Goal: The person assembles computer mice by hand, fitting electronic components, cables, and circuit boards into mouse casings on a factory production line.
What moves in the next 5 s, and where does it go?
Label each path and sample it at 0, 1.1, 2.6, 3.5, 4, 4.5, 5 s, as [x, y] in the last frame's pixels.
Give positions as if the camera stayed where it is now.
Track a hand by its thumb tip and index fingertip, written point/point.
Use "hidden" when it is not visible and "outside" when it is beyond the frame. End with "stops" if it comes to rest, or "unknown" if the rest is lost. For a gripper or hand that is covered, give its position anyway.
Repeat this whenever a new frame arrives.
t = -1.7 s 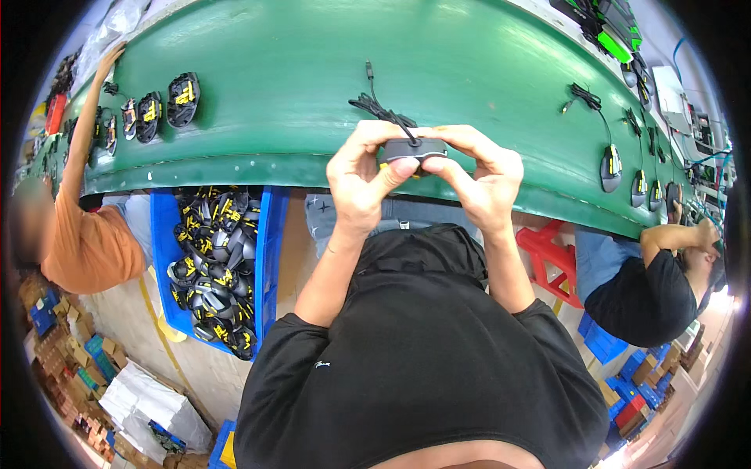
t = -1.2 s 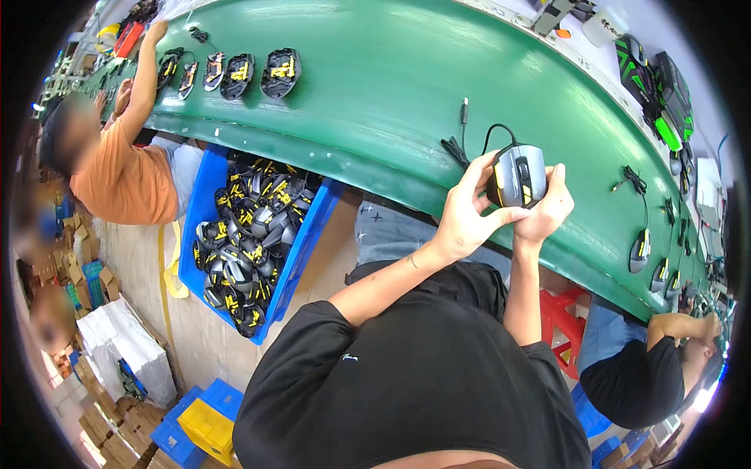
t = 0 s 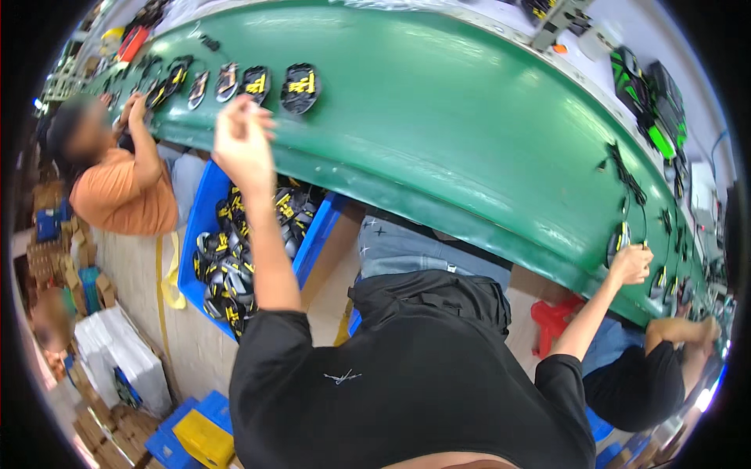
wired mouse base with circuit board: [228, 82] [343, 51] [464, 175] [471, 189] [473, 169] [483, 173] [471, 181]
black and yellow mouse top shell: [300, 89] [524, 171] [561, 192] [563, 185] [492, 174] [492, 167] [478, 173]
left hand: [256, 105]/[254, 98] [345, 27]/[361, 20] [471, 176]/[459, 153] [468, 179]/[469, 159] [446, 160]/[467, 140] [451, 154]/[477, 135] [442, 149]/[464, 135]
right hand: [640, 243]/[646, 248] [514, 182]/[533, 152] [467, 216]/[461, 197] [549, 188]/[570, 175] [466, 181]/[489, 154] [463, 179]/[491, 141] [459, 191]/[493, 148]

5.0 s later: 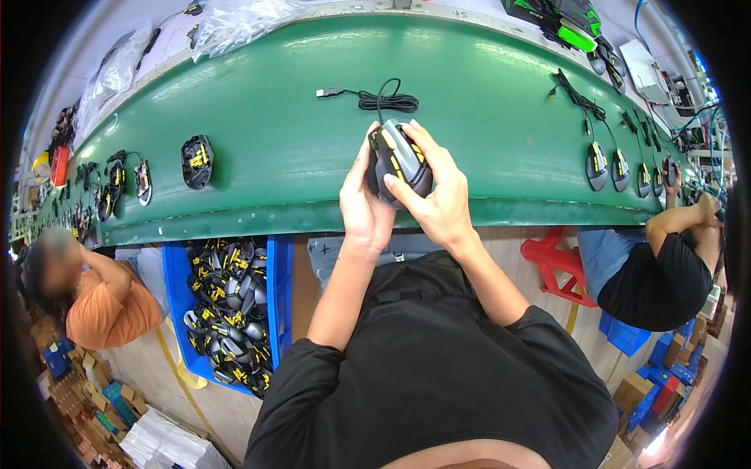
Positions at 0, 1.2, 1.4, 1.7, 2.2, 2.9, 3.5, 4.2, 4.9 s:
wired mouse base with circuit board: [395, 171] [393, 169] [421, 162] [479, 125] [537, 133] [547, 147] stops
black and yellow mouse top shell: [401, 159] [394, 176] [422, 155] [480, 118] [537, 128] [545, 147] stops
left hand: [360, 149]/[380, 124] [386, 179]/[383, 152] [403, 167]/[396, 138] [456, 130]/[449, 109] [460, 173]/[466, 156] [368, 201]/[376, 182] [410, 157]/[408, 143] [380, 137]/[362, 118] [378, 149]/[359, 127]
right hand: [392, 183]/[411, 126] [406, 194]/[418, 154] [432, 158]/[435, 147] [509, 116]/[497, 125] [549, 122]/[547, 132] [580, 60]/[601, 56] [590, 68]/[608, 67] unknown

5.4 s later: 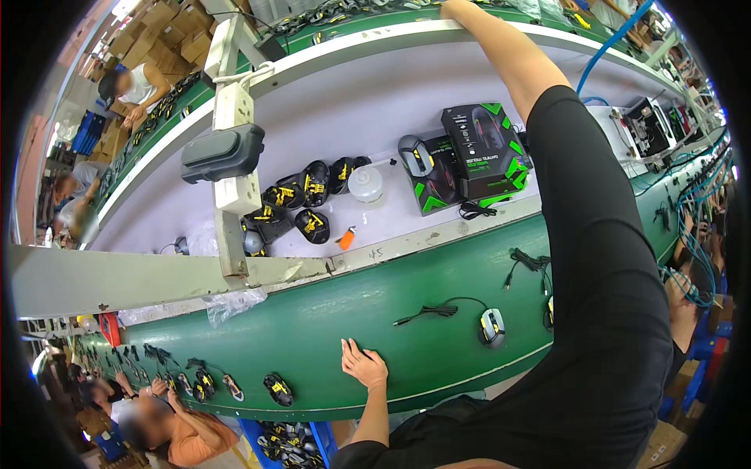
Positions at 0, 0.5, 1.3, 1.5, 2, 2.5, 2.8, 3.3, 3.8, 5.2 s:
grey and black mouse shell: hidden [559, 184] [550, 174] [585, 144] outside hidden hidden hidden hidden hidden
grey and black mouse shell: hidden [558, 156] [558, 156] hidden hidden hidden hidden hidden hidden [550, 61]
right hand: [406, 7]/[416, 3] [567, 116]/[572, 110] [539, 170]/[553, 162] [564, 142]/[578, 132] [428, 2]/outside [434, 29]/[439, 27] [432, 26]/[436, 22] [431, 22]/[430, 17] [434, 14]/[428, 5] [529, 65]/[553, 49]

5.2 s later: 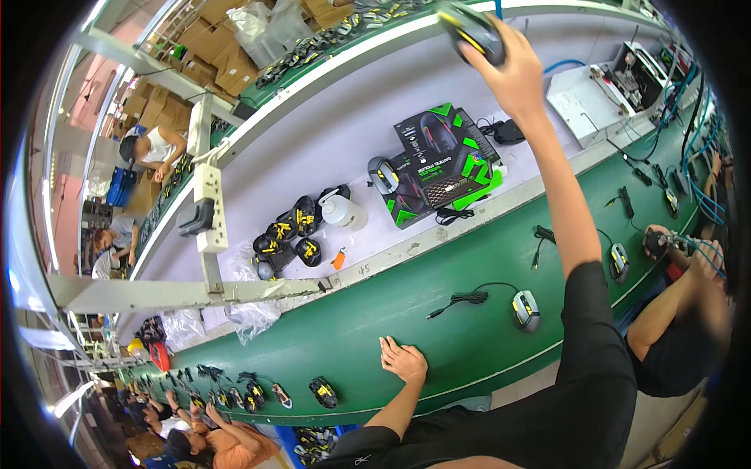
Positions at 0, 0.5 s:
left hand: [406, 345]/[387, 337] [409, 355]/[403, 341]
right hand: [467, 45]/[489, 18] [366, 42]/[380, 36]

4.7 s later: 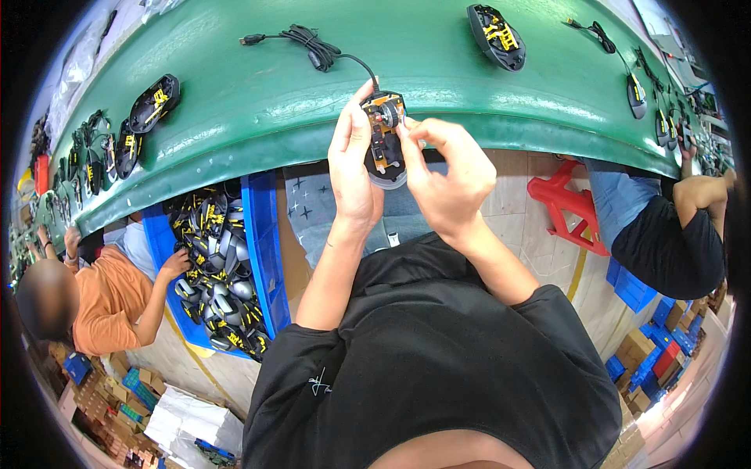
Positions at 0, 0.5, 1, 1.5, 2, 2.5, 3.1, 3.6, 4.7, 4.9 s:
black and yellow mouse top shell: [496, 38] [496, 38] [496, 38] [496, 38] [515, 36] [512, 46] [381, 132] [372, 142] [387, 132] [407, 126]
wired mouse base with circuit board: [385, 138] [386, 133] [388, 135] [387, 130] [374, 134] [378, 127] [379, 129] [374, 132] [397, 131] [408, 128]
left hand: [354, 108]/[365, 83] [342, 105]/[363, 79] [351, 106]/[369, 77] [403, 111]/[371, 76] [385, 116]/[355, 86] [391, 106]/[364, 75] [335, 111]/[369, 77] [361, 129]/[351, 95] [407, 137]/[399, 102] [438, 148]/[416, 110]
right hand: [411, 131]/[421, 126] [420, 122]/[441, 98] [408, 123]/[424, 143] [420, 136]/[417, 132] [497, 39]/[520, 21] [493, 47]/[519, 26] [378, 144]/[382, 87] [391, 168]/[406, 109] [416, 144]/[427, 94] [443, 133]/[425, 96]

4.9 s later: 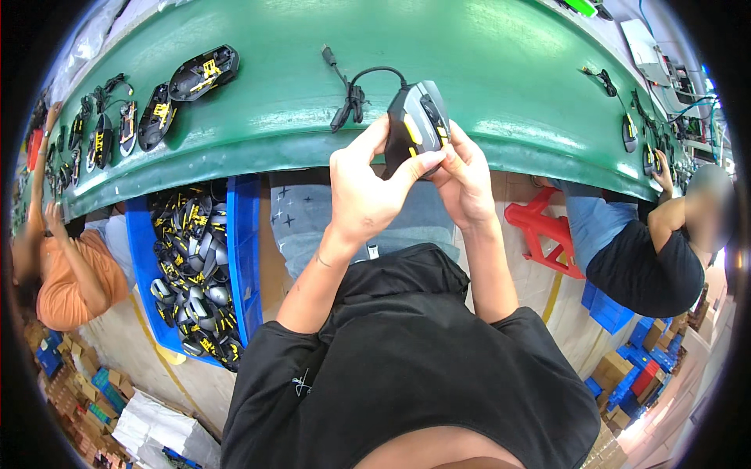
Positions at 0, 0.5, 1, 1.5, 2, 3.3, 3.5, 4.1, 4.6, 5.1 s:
black and yellow mouse top shell: [419, 125] [428, 131] [429, 137] [578, 93] [576, 95] [582, 118] stops
wired mouse base with circuit board: [413, 135] [424, 139] [427, 145] [578, 97] [575, 97] [581, 121] stops
black and yellow mouse top shell: [204, 73] [204, 73] [204, 73] [204, 73] [204, 73] outside outside outside outside hidden
black and yellow mouse top shell: [156, 117] [156, 117] [156, 117] [156, 117] [156, 117] [199, 39] [251, 4] [277, 44] [257, 39] [249, 49]
wired mouse base with circuit board: [128, 128] [128, 128] [128, 128] [128, 128] [128, 128] [148, 112] [153, 117] [194, 123] [270, 165] [329, 186]
left hand: [435, 159]/[418, 125] [432, 157]/[424, 139] [411, 123]/[422, 120] [353, 121]/[374, 117] [255, 307]/[251, 235] [164, 105]/[141, 121] [167, 100]/[139, 121] [180, 96]/[209, 77] [239, 143]/[266, 106] [297, 150]/[336, 130]
right hand: [441, 147]/[425, 115] [429, 174]/[451, 101] [405, 160]/[454, 99] [563, 82]/[585, 89] [566, 85]/[594, 97] [229, 47]/[216, 38] [278, 15]/[265, 9] [332, 60]/[320, 58] [260, 70]/[251, 37] [317, 130]/[318, 120]

